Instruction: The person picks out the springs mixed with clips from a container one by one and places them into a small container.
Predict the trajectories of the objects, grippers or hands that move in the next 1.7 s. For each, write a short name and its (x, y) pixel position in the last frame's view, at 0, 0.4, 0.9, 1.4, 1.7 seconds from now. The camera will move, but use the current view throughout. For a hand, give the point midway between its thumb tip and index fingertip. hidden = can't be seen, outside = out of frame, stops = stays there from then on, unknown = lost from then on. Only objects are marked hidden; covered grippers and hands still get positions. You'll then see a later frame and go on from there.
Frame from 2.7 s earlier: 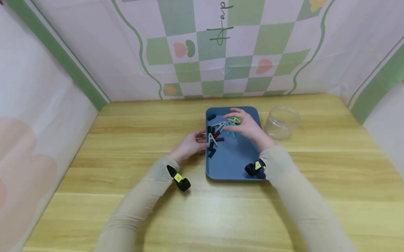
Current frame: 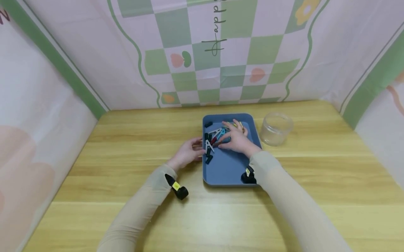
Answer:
brown coil spring: (216, 144) (215, 142) (215, 138) (213, 134) (216, 133)
right hand: (227, 145) (227, 143) (227, 139) (226, 136) (227, 134)

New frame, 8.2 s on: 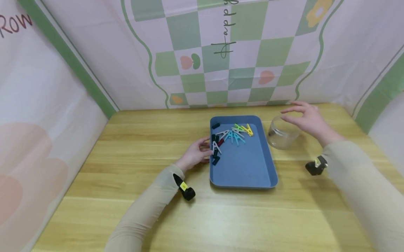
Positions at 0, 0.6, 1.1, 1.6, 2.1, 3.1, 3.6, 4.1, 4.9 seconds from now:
right hand: (290, 114) (275, 116) (257, 124) (246, 127) (236, 131) (231, 141) stops

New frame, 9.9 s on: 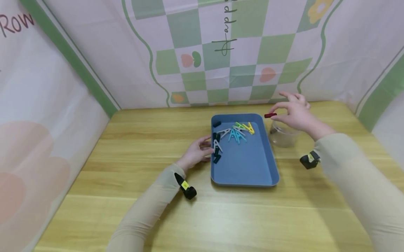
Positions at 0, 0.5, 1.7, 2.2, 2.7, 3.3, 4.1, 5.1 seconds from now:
red coil spring: (270, 115) (284, 114) (289, 120) (287, 121) (282, 137) stops
right hand: (279, 116) (293, 115) (299, 121) (297, 123) (296, 122) (294, 117) (285, 115) (264, 119)

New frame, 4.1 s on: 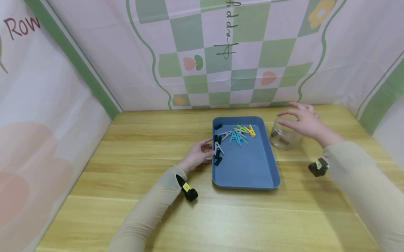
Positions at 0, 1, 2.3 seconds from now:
right hand: (286, 118) (265, 121) unknown

